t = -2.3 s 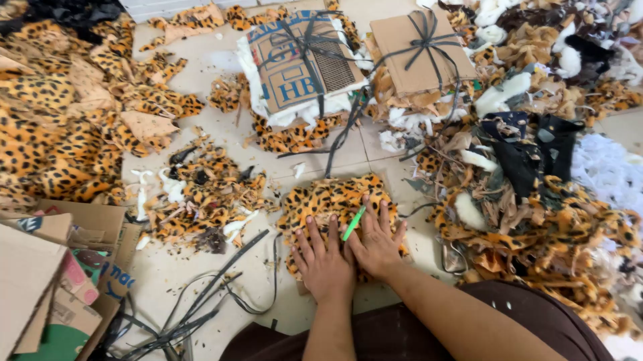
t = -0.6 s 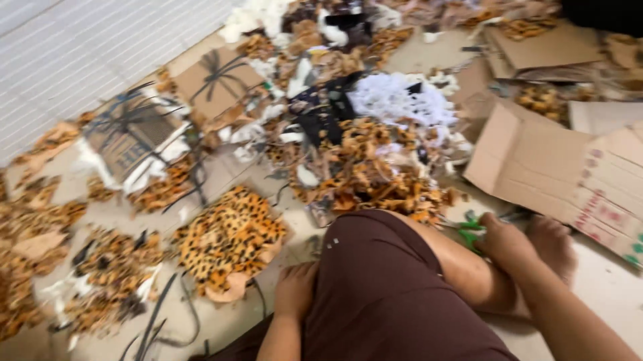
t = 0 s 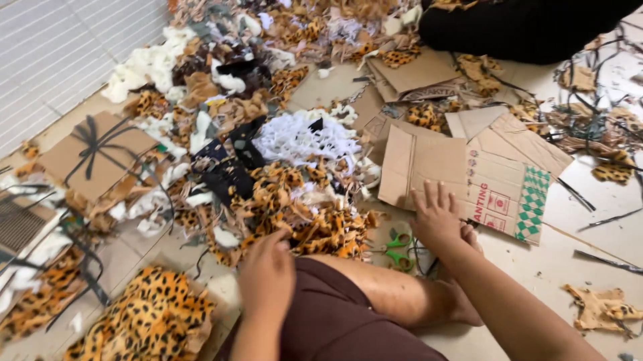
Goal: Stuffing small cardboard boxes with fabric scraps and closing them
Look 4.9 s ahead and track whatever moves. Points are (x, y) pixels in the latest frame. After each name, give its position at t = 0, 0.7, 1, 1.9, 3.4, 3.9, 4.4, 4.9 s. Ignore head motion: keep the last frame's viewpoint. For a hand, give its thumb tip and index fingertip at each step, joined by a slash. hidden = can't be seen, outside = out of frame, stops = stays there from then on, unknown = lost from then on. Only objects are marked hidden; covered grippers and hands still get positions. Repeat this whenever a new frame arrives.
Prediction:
folded brown cardboard with black print: (424, 168) (484, 141) (424, 177) (129, 344) (123, 332) (134, 334) stops
bunch of mixed fabric scraps: (301, 206) (301, 206) (301, 206) (301, 206) (301, 206) (301, 206) (301, 206) (271, 193)
left hand: (281, 245)/(287, 230) (383, 210)/(380, 200) (323, 199)/(305, 184) outside (141, 354)/(107, 348) (219, 243)/(204, 218) (266, 228)/(239, 203) (253, 209)/(226, 201)
right hand: (409, 220)/(413, 190) (520, 177)/(519, 175) (481, 191)/(479, 201) (152, 307)/(142, 276) (180, 337)/(161, 324) (275, 181)/(268, 177) (308, 86)/(314, 72) (296, 197)/(287, 172)

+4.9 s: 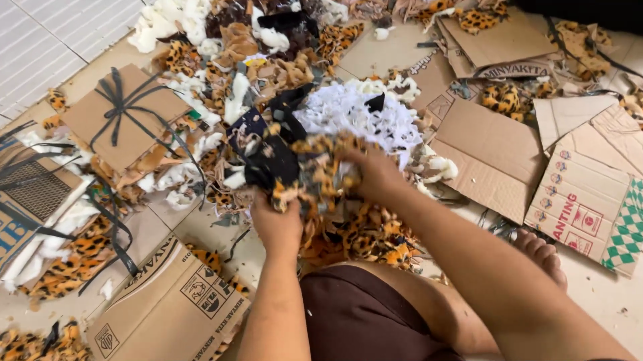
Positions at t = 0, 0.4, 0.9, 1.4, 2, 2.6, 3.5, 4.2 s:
short wide leopard-print scrap: hidden hidden hidden hidden hidden (382, 219) (347, 217) (158, 342)
bunch of mixed fabric scraps: (316, 180) (336, 92) (349, 155) (345, 169) (339, 133) (342, 161) stops
left hand: (298, 201)/(268, 187) (307, 104)/(281, 88) (346, 243)/(310, 212) (324, 193)/(305, 175) (336, 177)/(319, 155) (333, 207)/(315, 193) (322, 233)/(312, 230) outside
right hand: (347, 191)/(340, 160) (388, 95)/(375, 53) (398, 201)/(392, 183) (390, 189)/(374, 155) (340, 172)/(338, 140) (391, 214)/(379, 203) (359, 211)/(353, 200) (197, 334)/(178, 319)

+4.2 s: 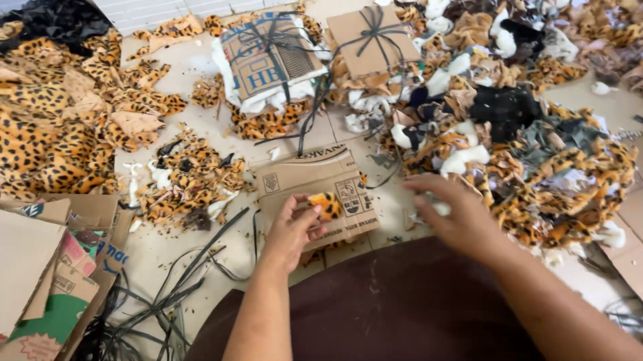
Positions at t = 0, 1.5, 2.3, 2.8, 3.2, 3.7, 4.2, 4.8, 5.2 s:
short wide leopard-print scrap: (323, 205) (293, 178) stops
bunch of mixed fabric scraps: (522, 175) (522, 175) (522, 175) (522, 175) (522, 175) (522, 175) (522, 175) (522, 175) (541, 179)
left hand: (320, 206)/(313, 197) (250, 190)/(242, 183) (272, 198)/(259, 172) (315, 205)/(305, 180) (326, 204)/(315, 175) (509, 224)/(498, 212) (545, 208)/(555, 183) (509, 192)/(512, 174) (509, 225)/(494, 220)
right hand: (415, 203)/(404, 185) (290, 197)/(282, 184) (319, 195)/(320, 175) (320, 194)/(324, 171) (370, 215)/(357, 195) (627, 231)/(597, 231) outside (592, 225)/(595, 221) (542, 193)/(535, 192)

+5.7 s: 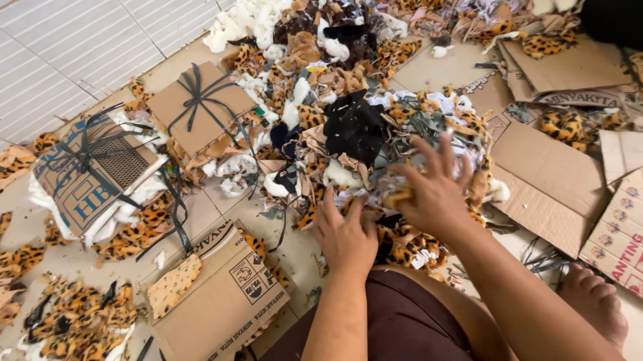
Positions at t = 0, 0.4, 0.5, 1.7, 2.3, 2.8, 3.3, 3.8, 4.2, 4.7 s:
long leopard-print strip: hidden hidden hidden (353, 141) (220, 277) (223, 269) (215, 252) (213, 254) (210, 251) (207, 259)
bunch of mixed fabric scraps: (397, 165) (386, 160) (396, 158) (409, 179) stops
left hand: (365, 216)/(362, 199) (375, 227)/(371, 215) (377, 226)/(372, 212) (343, 201)/(342, 181) (201, 319)/(208, 310) (168, 334)/(174, 317) (164, 314)/(144, 299) (204, 304)/(157, 299) (200, 305)/(148, 300) (188, 321)/(155, 292)
right hand: (405, 202)/(389, 170) (387, 157)/(380, 129) (414, 148)/(409, 118) (360, 137)/(363, 132) (193, 312)/(195, 274) (211, 269)/(214, 258) (223, 237)/(233, 228) (205, 242)/(213, 241) (203, 238)/(212, 229) (190, 287)/(184, 259)

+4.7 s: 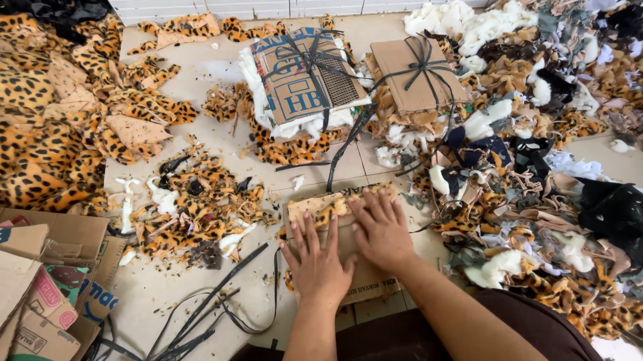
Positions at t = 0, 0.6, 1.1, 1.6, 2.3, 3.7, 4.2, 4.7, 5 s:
twisted leopard-print scrap: hidden hidden hidden hidden (616, 192) (514, 339) (416, 301) (370, 234) (388, 229)
left hand: (356, 256)/(333, 214) (359, 266)/(333, 215) (361, 267)/(335, 222) (418, 269)/(423, 247) (466, 187)/(455, 186) (454, 276)/(455, 306) (394, 275)/(390, 269) (344, 256)/(344, 250) (365, 244)/(360, 228)
right hand: (352, 226)/(350, 198) (350, 232)/(349, 204) (350, 236)/(347, 212) (470, 215)/(456, 214) (589, 193)/(580, 186) (487, 284)/(457, 248) (399, 280)/(374, 253) (397, 228)/(391, 218) (398, 219)/(396, 203)

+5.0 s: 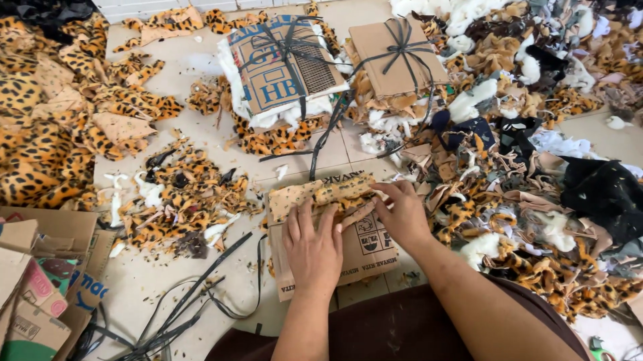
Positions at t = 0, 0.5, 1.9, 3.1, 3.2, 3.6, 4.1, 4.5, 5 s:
ragged leopard-print scrap: hidden hidden (390, 239) (362, 230) (359, 229) (356, 226) (340, 234) (351, 236) (353, 235)
left hand: (338, 226)/(333, 211) (345, 233)/(328, 202) (408, 259)/(404, 250) (358, 232)/(353, 237) (350, 226)/(357, 240) (346, 215)/(357, 234) (309, 241)/(308, 227) (357, 250)/(333, 213) (335, 222)/(328, 201)
right hand: (376, 201)/(373, 186) (348, 227)/(344, 200) (413, 239)/(397, 240) (377, 226)/(370, 213) (379, 227)/(370, 213) (374, 232)/(366, 224) (368, 232)/(366, 224) (368, 225)/(368, 219) (374, 212)/(358, 197)

